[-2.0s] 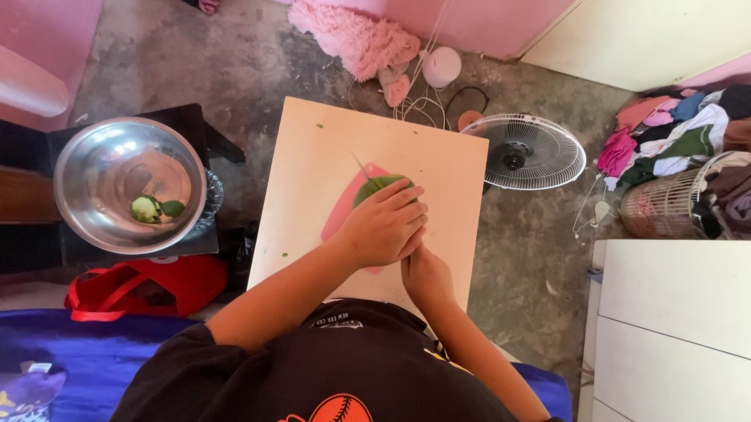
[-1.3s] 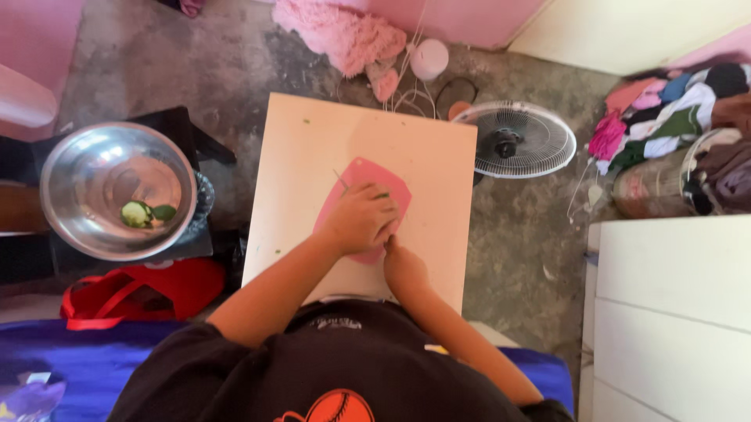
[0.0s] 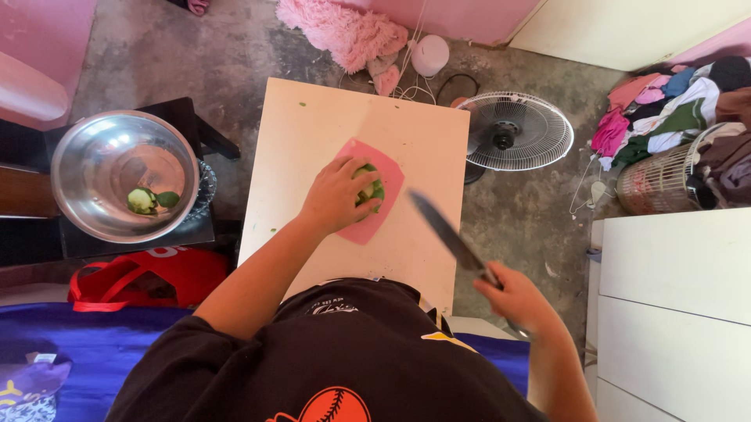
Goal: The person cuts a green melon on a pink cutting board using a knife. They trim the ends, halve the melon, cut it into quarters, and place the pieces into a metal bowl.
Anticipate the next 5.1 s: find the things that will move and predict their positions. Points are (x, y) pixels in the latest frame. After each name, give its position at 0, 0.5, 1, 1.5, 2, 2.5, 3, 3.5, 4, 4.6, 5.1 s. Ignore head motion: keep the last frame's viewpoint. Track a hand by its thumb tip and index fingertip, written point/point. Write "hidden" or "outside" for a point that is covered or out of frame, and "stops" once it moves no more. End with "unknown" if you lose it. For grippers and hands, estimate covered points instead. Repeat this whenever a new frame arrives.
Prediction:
large kitchen knife: (460, 251) (391, 130) (446, 145) (462, 156) (464, 123) (448, 118) (437, 131) (386, 124) (391, 111) (401, 175) (398, 184)
green melon half: (358, 191) (335, 202) (330, 198) (338, 180) (338, 188) (347, 194) (334, 191) (300, 167) (292, 162) stops
green melon piece: hidden (370, 178) (402, 171) (414, 168) (418, 134) (405, 133) (400, 165) (380, 184) (387, 181) (386, 180) (392, 178)
left hand: (375, 205)/(378, 176) (349, 239)/(328, 172) (343, 228)/(310, 173) (336, 215)/(326, 155) (308, 182)/(363, 163) (335, 200)/(323, 158) (322, 193)/(312, 170) (287, 168)/(276, 141) (316, 166)/(298, 128) (373, 175)/(358, 142) (381, 170)/(369, 155)
right hand: (474, 285)/(478, 282) (370, 184)/(386, 158) (422, 166)/(430, 156) (433, 171)/(443, 157) (439, 137)/(446, 121) (427, 135)/(427, 126) (420, 154)/(425, 144) (385, 164)/(389, 149) (397, 141)/(401, 136) (406, 208)/(415, 172) (405, 219)/(413, 185)

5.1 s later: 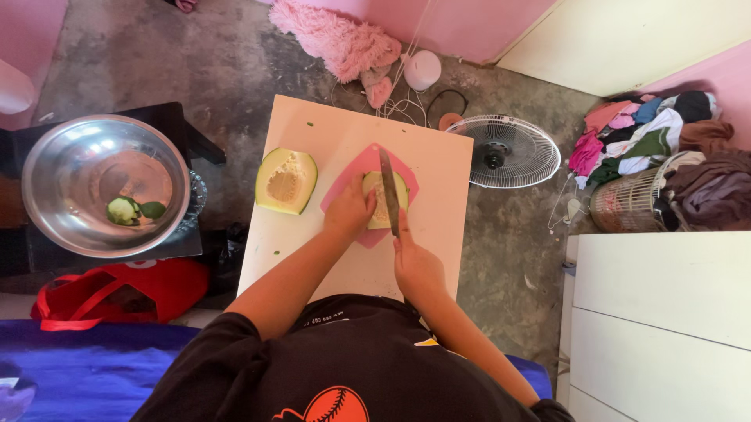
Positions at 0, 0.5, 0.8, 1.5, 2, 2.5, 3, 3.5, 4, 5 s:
large kitchen knife: (392, 209) (386, 208) (387, 212) (382, 196) (381, 205) (382, 217) (382, 210) (381, 214) (379, 205) (394, 203)
green melon piece: (384, 199) (382, 198) (382, 198) (381, 193) (380, 192) (375, 188) (374, 191) (371, 195) (375, 194) (359, 197)
left hand: (374, 193)/(362, 176) (368, 191)/(356, 176) (369, 191)/(359, 177) (368, 190)/(356, 176) (367, 188)/(357, 178) (362, 188)/(350, 175) (364, 190)/(351, 178) (362, 195)/(352, 185) (363, 195)/(352, 187) (351, 189)/(342, 173)
right hand: (398, 244)/(406, 210) (390, 256)/(398, 219) (391, 262)/(401, 224) (390, 253)/(392, 209) (391, 269)/(393, 220) (384, 253)/(403, 219) (389, 230)/(401, 243) (381, 230)/(393, 239) (380, 236)/(391, 241) (395, 219)/(400, 231)

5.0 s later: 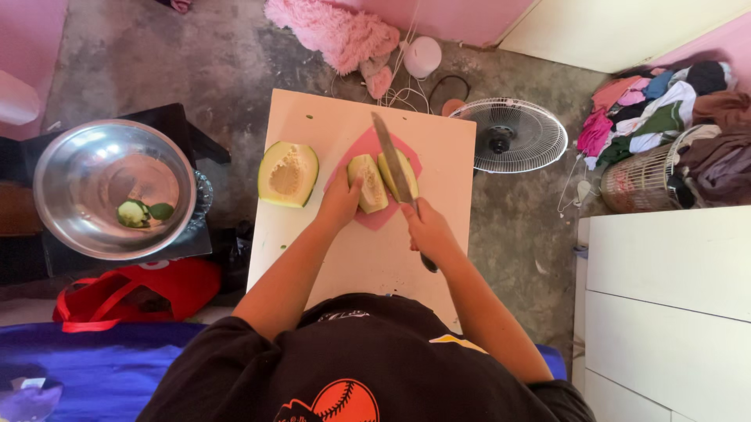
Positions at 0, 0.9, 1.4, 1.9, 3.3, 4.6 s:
large kitchen knife: (402, 188) (437, 130) (410, 132) (423, 144) (423, 122) (377, 99)
green melon half: (287, 175) (287, 175) (287, 175) (317, 178) (301, 188) (259, 196)
green melon quarter: (400, 176) (400, 176) (405, 171) (411, 174) (408, 160) (388, 135)
left hand: (359, 176)/(349, 161) (360, 201)/(336, 173) (283, 190)/(272, 172) (304, 177)/(290, 150) (284, 190)/(273, 174) (240, 201)/(230, 190)
right hand: (404, 203)/(410, 215) (440, 162)/(447, 160) (412, 169)/(418, 165) (423, 172)/(430, 178) (407, 157)/(431, 150) (393, 137)/(387, 119)

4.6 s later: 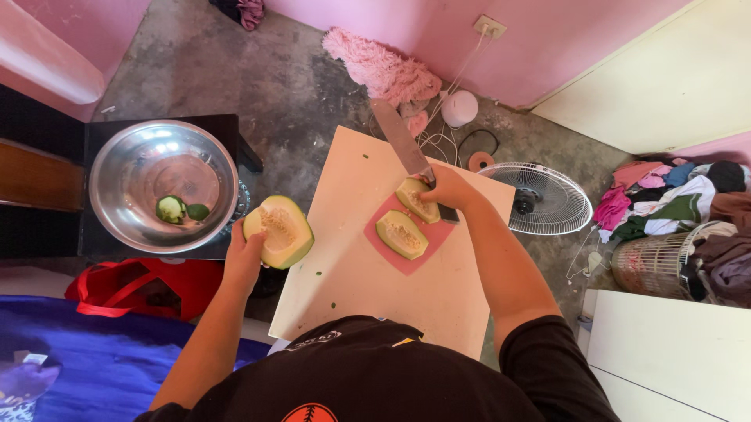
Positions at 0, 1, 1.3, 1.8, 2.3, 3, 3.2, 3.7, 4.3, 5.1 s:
large kitchen knife: (412, 158) (339, 159) (378, 149) (400, 184) (422, 222) (379, 236) (375, 235) (393, 207) (397, 169) (418, 279)
pink cutting board: (410, 229) (410, 229) (410, 229) (405, 247) (404, 272) (417, 264) (406, 265) stops
green melon half: (279, 231) (279, 233) (280, 235) (303, 227) (316, 245) (304, 248) (304, 250) (310, 253) (363, 253) (397, 265)
green melon piece: (401, 234) (401, 234) (401, 234) (401, 234) (401, 234) (397, 256) (394, 255) (409, 231) (414, 188) (403, 199)
green melon quarter: (417, 200) (365, 177) (357, 187) stops
left hand: (260, 233)/(253, 218) (261, 236)/(251, 221) (262, 235)/(254, 219) (285, 228)/(282, 210) (299, 244)/(298, 227) (286, 249)/(282, 231) (287, 251)/(282, 232) (293, 253)/(289, 235) (349, 253)/(339, 230) (383, 262)/(373, 234)
right hand: (420, 197)/(417, 178) (364, 177)/(364, 162) (400, 171)/(402, 162) (420, 210)/(416, 194) (419, 253)/(434, 239) (379, 273)/(401, 253) (380, 273)/(400, 253) (397, 253)/(416, 229) (405, 210)/(420, 186) (420, 315)/(437, 279)

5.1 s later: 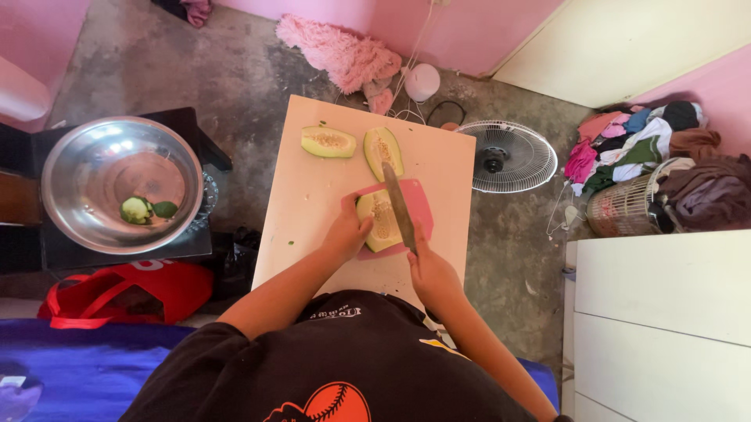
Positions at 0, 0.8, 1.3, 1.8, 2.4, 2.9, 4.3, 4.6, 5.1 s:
large kitchen knife: (404, 223) (390, 223) (382, 211) (376, 218) (410, 230) (393, 214) (368, 203) stops
pink cutting board: (392, 218) (392, 218) (392, 218) (392, 218) (382, 206) (376, 209) stops
green melon half: (383, 219) (381, 214) (383, 214) (381, 220) (372, 206) (368, 205) (363, 198) stops
left hand: (369, 216)/(355, 193) (369, 210)/(355, 190) (372, 213)/(356, 193) (367, 219)/(352, 201) (359, 207)/(341, 186) (358, 205)/(341, 191) (352, 201)/(332, 188) (349, 200)/(329, 193) (352, 202)/(332, 196)
right hand: (411, 254)/(421, 219) (399, 257)/(404, 220) (399, 255)/(393, 215) (383, 250)/(384, 215) (415, 262)/(421, 257) (407, 251)/(407, 219) (392, 246)/(385, 209) (389, 246)/(383, 210) (387, 240)/(379, 203)

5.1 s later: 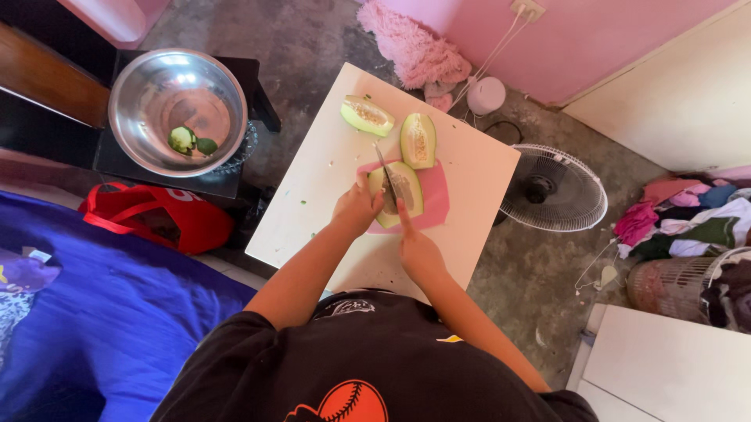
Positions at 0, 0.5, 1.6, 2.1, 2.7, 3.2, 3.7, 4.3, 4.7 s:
large kitchen knife: (393, 195) (394, 199) (402, 212) (401, 220) (401, 229) (402, 241) (401, 239) stops
green melon half: (395, 193) (397, 204) (396, 197) (396, 202) (400, 213) (394, 223) stops
left hand: (381, 193)/(365, 182) (382, 200)/(363, 182) (380, 199)/(363, 180) (382, 200)/(364, 189) (385, 210)/(369, 194) (409, 165)/(413, 151) (426, 202)/(433, 183) (422, 196)/(427, 182) (417, 194)/(423, 184)
right hand: (404, 241)/(407, 203) (403, 245)/(406, 207) (412, 253)/(412, 214) (410, 259)/(420, 228) (405, 256)/(414, 256) (414, 268)/(421, 267) stops

